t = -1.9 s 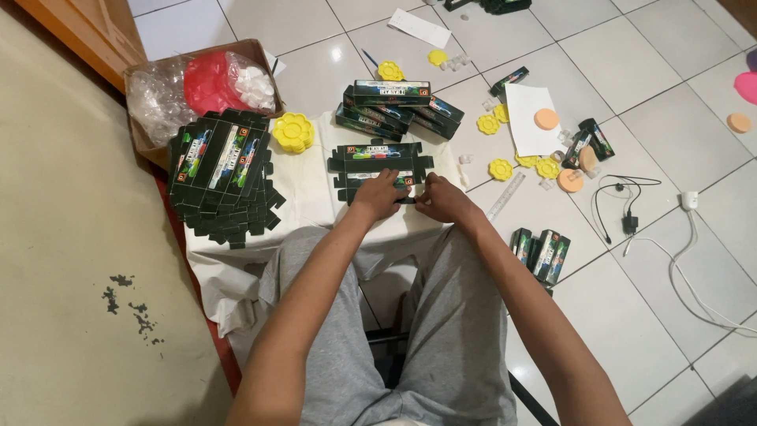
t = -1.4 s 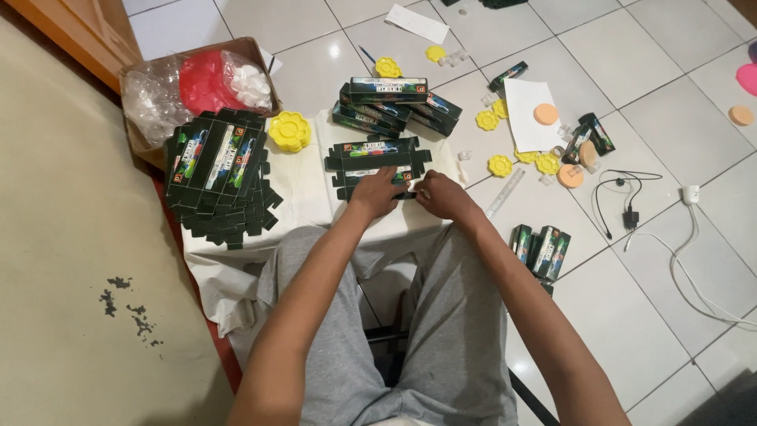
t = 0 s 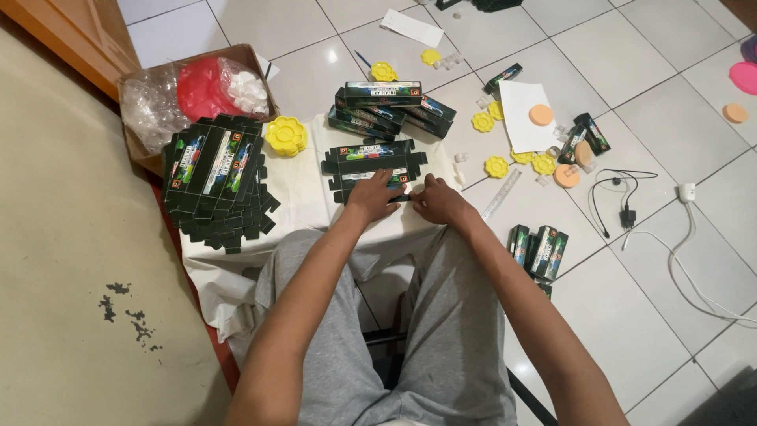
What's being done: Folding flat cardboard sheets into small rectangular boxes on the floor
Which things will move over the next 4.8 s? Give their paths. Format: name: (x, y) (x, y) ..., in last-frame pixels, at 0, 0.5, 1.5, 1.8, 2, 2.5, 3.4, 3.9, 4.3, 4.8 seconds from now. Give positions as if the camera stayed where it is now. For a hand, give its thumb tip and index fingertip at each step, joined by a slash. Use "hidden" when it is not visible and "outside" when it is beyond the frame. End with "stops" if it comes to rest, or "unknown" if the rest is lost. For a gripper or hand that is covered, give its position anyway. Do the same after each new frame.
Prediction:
right hand: (414, 204)/(417, 202) (417, 192)/(411, 185) (411, 205)/(409, 198) (408, 202)/(412, 201) (403, 203)/(412, 202) (403, 197)/(405, 184) (397, 204)/(406, 193) (399, 200)/(408, 202) (406, 191)/(410, 186) (413, 196)/(413, 183)

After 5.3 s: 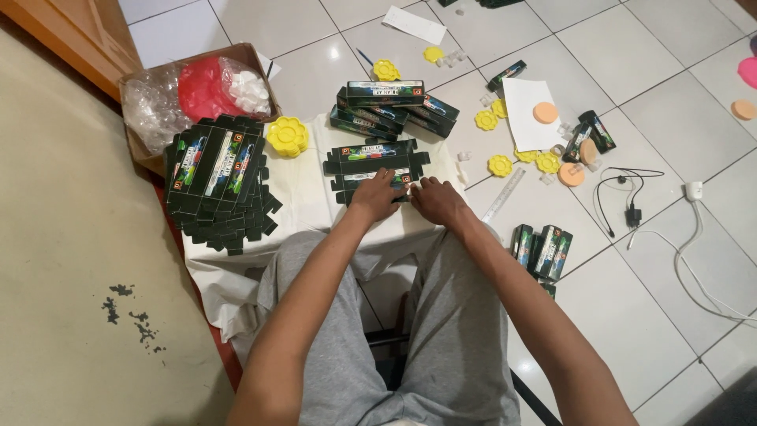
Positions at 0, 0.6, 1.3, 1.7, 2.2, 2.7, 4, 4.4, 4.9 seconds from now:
flat dark green printed box blank: (374, 173) (374, 173) (376, 172) (375, 173) (374, 171) (374, 171) (374, 174) (379, 186) (386, 195)
left hand: (397, 203)/(401, 193) (396, 203)/(402, 194) (397, 203)/(398, 196) (397, 203)/(402, 194) (397, 204)/(402, 192) (394, 202)/(395, 182) (394, 204)/(396, 186) (404, 204)/(404, 195) (382, 189)/(375, 172)
right hand: (410, 196)/(416, 190) (403, 199)/(414, 206) (409, 205)/(410, 184) (412, 207)/(411, 195) (413, 207)/(415, 201) (410, 206)/(408, 197) (414, 190)/(415, 185) (410, 197)/(401, 178) (407, 193)/(417, 195)

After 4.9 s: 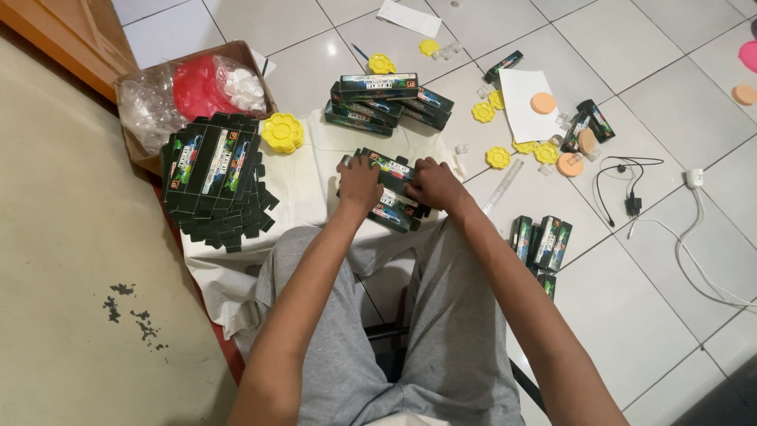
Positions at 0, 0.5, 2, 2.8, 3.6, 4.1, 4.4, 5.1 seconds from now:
left hand: (380, 185)/(372, 168) (394, 194)/(379, 167) (405, 205)/(399, 183) (400, 197)/(398, 174) (405, 202)/(403, 174) (404, 204)/(397, 169) stops
right hand: (404, 188)/(415, 190) (407, 191)/(403, 179) (412, 174)/(406, 165) (412, 181)/(422, 180) (411, 169)/(413, 148) (411, 170)/(409, 150) (410, 170)/(417, 154) (409, 171)/(415, 160)

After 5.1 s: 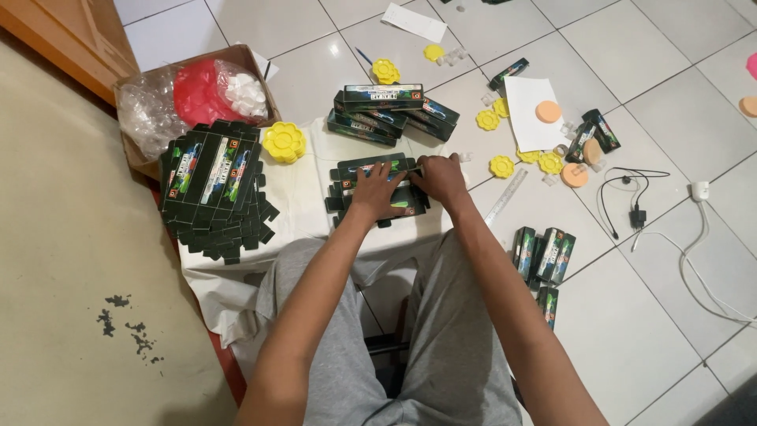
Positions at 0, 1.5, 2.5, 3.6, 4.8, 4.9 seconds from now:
left hand: (406, 211)/(403, 174) (407, 212)/(396, 170) (405, 195)/(399, 168) stops
right hand: (413, 176)/(419, 165) (406, 176)/(403, 169) (406, 176)/(405, 155) (406, 177)/(404, 167) (405, 172)/(407, 154) (405, 170)/(407, 153)

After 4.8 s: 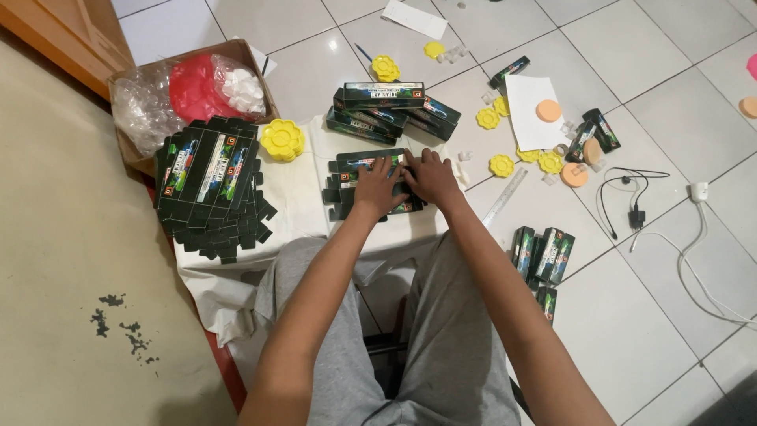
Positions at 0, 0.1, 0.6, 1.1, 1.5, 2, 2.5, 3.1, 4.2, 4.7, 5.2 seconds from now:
left hand: (404, 196)/(399, 166) (405, 195)/(399, 167) (403, 194)/(398, 167) (401, 194)/(398, 166) (399, 195)/(398, 164) (406, 193)/(400, 165) (405, 193)/(402, 164) (402, 192)/(400, 163) (404, 193)/(400, 167) (395, 194)/(394, 170) (388, 187)/(390, 168)
right hand: (404, 170)/(406, 152) (404, 168)/(406, 151) (403, 170)/(406, 158) (403, 171)/(405, 167) (402, 173)/(410, 178) (412, 170)/(411, 153) (411, 170)/(407, 162) (407, 172)/(409, 170) (406, 173)/(403, 157) (399, 174)/(404, 162) (397, 176)/(403, 166)

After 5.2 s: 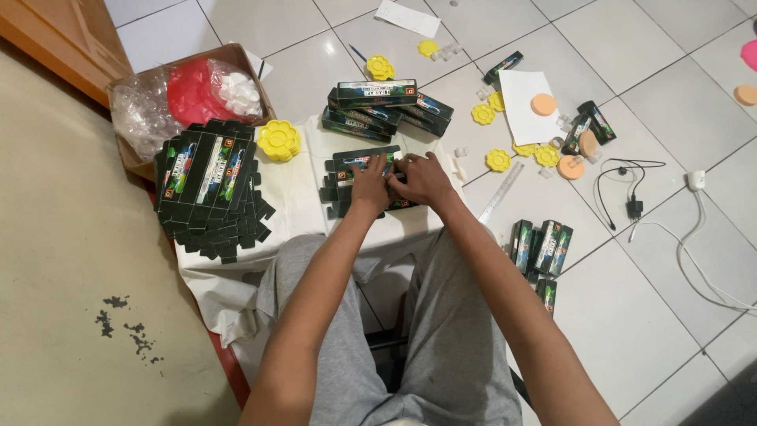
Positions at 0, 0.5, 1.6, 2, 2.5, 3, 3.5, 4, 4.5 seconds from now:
left hand: (382, 186)/(384, 168) (388, 195)/(381, 175) (393, 195)/(381, 176) (389, 193)/(384, 171) (388, 191)/(385, 171) (396, 195)/(382, 178) (390, 190)/(390, 167) (384, 186)/(386, 169) (392, 193)/(392, 165)

